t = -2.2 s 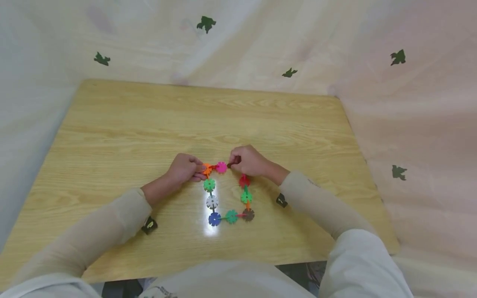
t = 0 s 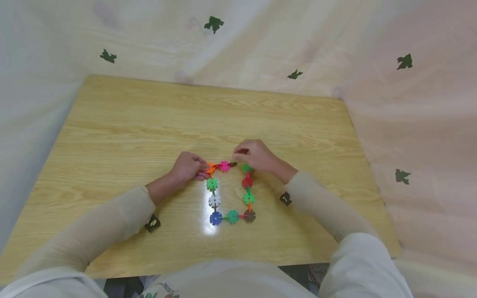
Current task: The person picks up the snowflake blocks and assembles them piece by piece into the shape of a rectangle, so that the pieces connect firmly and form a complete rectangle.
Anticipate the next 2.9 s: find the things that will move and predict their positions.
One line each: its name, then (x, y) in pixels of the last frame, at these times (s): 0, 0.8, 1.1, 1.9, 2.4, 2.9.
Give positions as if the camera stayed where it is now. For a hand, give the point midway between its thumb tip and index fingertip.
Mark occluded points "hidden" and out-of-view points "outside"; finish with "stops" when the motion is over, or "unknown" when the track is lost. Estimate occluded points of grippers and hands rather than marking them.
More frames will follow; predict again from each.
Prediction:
multicolored snowflake block frame: hidden (232, 190) (232, 190) (231, 183) (226, 178) (224, 183)
orange snowflake block: hidden (211, 168) (211, 169) (209, 169) (200, 191) (200, 202)
red snowflake block: hidden (218, 166) (218, 166) (215, 165) (200, 183) (200, 194)
pink snowflake block: hidden (224, 166) (225, 166) (221, 162) (201, 175) (199, 185)
brown snowflake block: hidden (233, 164) (233, 164) (227, 158) (203, 167) (199, 177)

